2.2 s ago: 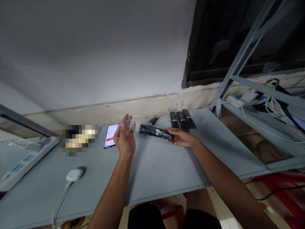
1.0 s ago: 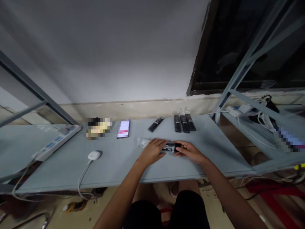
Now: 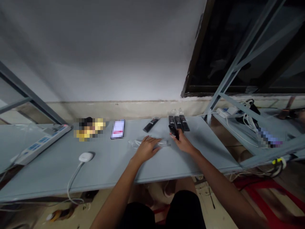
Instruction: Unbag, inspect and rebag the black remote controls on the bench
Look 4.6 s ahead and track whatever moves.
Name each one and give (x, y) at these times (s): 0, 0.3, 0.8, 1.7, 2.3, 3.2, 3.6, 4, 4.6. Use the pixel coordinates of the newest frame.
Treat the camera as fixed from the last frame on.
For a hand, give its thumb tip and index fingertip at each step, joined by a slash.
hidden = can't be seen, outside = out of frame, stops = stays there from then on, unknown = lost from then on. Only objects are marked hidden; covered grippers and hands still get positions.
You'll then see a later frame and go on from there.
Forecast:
black remote control: (174, 132) (165, 125) (161, 133) (157, 131) (155, 132) (156, 132) (155, 132) (155, 132) (157, 134)
left hand: (160, 148)/(162, 141) (162, 138)/(164, 131) (159, 136)/(163, 130) (149, 134)/(152, 128) (147, 135)/(150, 129) (147, 136)/(149, 129) (147, 135)/(149, 129) (146, 135)/(149, 129) (155, 137)/(159, 131)
right hand: (171, 134)/(172, 131) (165, 130)/(164, 129) (163, 134)/(163, 132) (166, 132)/(166, 129) (166, 135)/(165, 127) (165, 136)/(165, 127) (165, 136)/(165, 127) (165, 134)/(165, 128) (166, 130)/(164, 132)

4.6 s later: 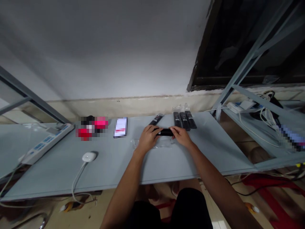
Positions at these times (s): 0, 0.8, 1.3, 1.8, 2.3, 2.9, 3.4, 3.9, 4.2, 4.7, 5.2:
black remote control: (162, 132) (170, 123) (177, 125) (176, 127) (172, 126) (169, 127) (167, 134) (159, 153) (157, 159) (159, 155) (160, 158)
clear plastic sleeve: (154, 143) (154, 143) (155, 141) (155, 140) (151, 140) (158, 136) (159, 155) (157, 156) (158, 157) (160, 152) (161, 154)
left hand: (160, 135)/(164, 129) (167, 141)/(167, 132) (162, 145)/(164, 135) (164, 142)/(166, 131) (165, 136)/(163, 128) (167, 134)/(164, 127) (164, 134)/(162, 136) (164, 133)/(164, 134) (166, 133)/(165, 135) (164, 130)/(162, 133) (163, 130)/(162, 132)
right hand: (171, 128)/(169, 130) (174, 127)/(172, 120) (173, 127)/(186, 114) (172, 128)/(186, 114) (170, 127)/(185, 115) (169, 128)/(178, 115) (168, 132)/(171, 120) (165, 136)/(166, 138) (164, 142)/(168, 145) (166, 135)/(167, 137) (167, 133)/(166, 134)

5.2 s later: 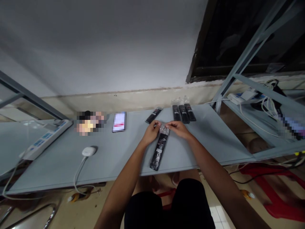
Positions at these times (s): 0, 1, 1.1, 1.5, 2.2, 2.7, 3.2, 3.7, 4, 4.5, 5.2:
black remote control: (159, 151) (160, 148) (160, 149) (162, 148) (163, 144) (163, 137) (168, 117) (168, 115) stops
clear plastic sleeve: (160, 148) (160, 144) (160, 145) (162, 144) (163, 141) (163, 136) (168, 117) (168, 114) stops
black remote control: (153, 116) (153, 116) (153, 116) (153, 116) (153, 116) (153, 116) (153, 116) (154, 116) (151, 117) (145, 118) (156, 118)
clear plastic sleeve: (154, 114) (154, 114) (154, 114) (154, 114) (154, 114) (154, 114) (154, 114) (155, 115) (152, 116) (145, 118) (155, 118)
left hand: (162, 124)/(161, 126) (165, 128)/(161, 128) (163, 125)/(161, 129) (161, 123)/(160, 127) (162, 126)/(162, 128) (165, 129)/(161, 123) (167, 113)/(167, 110) (160, 116)/(159, 110) (149, 125)/(144, 116) (136, 114)/(134, 110) (138, 113)/(141, 110)
right hand: (166, 127)/(165, 128) (165, 128)/(165, 129) (166, 128)/(166, 131) (165, 129)/(166, 134) (168, 126)/(165, 128) (167, 125)/(165, 123) (169, 122)/(167, 122) (166, 126)/(164, 126) (163, 129)/(161, 128) (166, 122)/(164, 124) (170, 119)/(165, 121)

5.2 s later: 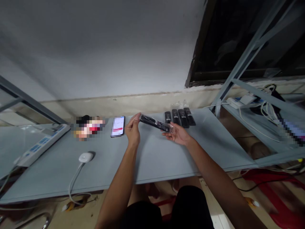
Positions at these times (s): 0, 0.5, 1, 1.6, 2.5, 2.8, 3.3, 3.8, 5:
black remote control: (155, 123) (158, 128) (159, 129) (159, 131) (164, 133) (171, 126) (163, 141) (167, 135) (162, 125)
clear plastic sleeve: (154, 123) (154, 126) (154, 127) (152, 129) (150, 135) (143, 135) (144, 136) (151, 139) (151, 139)
left hand: (137, 117)/(140, 115) (134, 117)/(136, 115) (134, 118)/(135, 114) (131, 118)/(128, 115) (156, 138)/(161, 131) (153, 136)/(157, 131) (149, 138)/(152, 132) (156, 141)/(157, 134) (160, 131)/(162, 125)
right hand: (169, 124)/(165, 126) (167, 126)/(165, 127) (167, 128)/(167, 129) (166, 133)/(164, 129) (171, 132)/(171, 130) (178, 122)/(181, 121) (168, 129)/(167, 130) (172, 123)/(172, 125) (167, 128)/(169, 124)

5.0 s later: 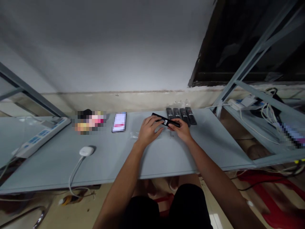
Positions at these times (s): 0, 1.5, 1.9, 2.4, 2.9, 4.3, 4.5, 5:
black remote control: (166, 121) (160, 122) (157, 121) (158, 122) (159, 123) (160, 122) (159, 122) (166, 125)
left hand: (162, 128)/(164, 122) (153, 126)/(156, 119) (151, 126)/(154, 119) (151, 126)/(155, 120) (152, 127)/(156, 120) (152, 126)/(156, 120) (152, 126)/(156, 119) (157, 128)/(161, 121)
right hand: (169, 125)/(171, 122) (172, 122)/(170, 117) (170, 127)/(169, 119) (171, 128)/(169, 120) (171, 127)/(171, 120) (172, 128)/(171, 118) (172, 126)/(173, 118) (177, 119)/(173, 122)

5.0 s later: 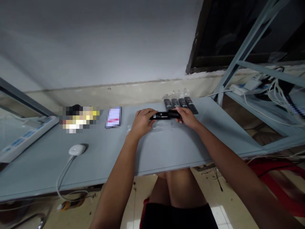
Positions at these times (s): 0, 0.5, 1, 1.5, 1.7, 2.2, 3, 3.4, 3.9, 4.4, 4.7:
black remote control: (163, 116) (166, 119) (166, 119) (168, 120) (169, 119) (169, 121) (176, 108) (176, 111) (170, 109) (170, 111) (168, 116)
clear plastic sleeve: (152, 128) (152, 128) (152, 128) (152, 128) (152, 128) (152, 128) (152, 128) (153, 128) (149, 127) (151, 129) (157, 142)
left hand: (154, 120)/(158, 112) (158, 122)/(167, 116) (162, 123)/(168, 116) (166, 124)/(171, 118) (166, 124)/(172, 118) (167, 125)/(172, 119) (162, 133)/(164, 122) (161, 130)/(162, 121) (163, 122)/(157, 116) (167, 121)/(164, 116) (162, 116)/(163, 120)
right hand: (175, 107)/(171, 112) (173, 109)/(170, 116) (171, 109)/(172, 118) (172, 112)/(176, 119) (173, 110)/(171, 116) (173, 113)/(172, 118) (173, 114)/(174, 103) (171, 116)/(182, 95) (168, 115)/(181, 96) (166, 117)/(177, 98) (169, 117)/(170, 100)

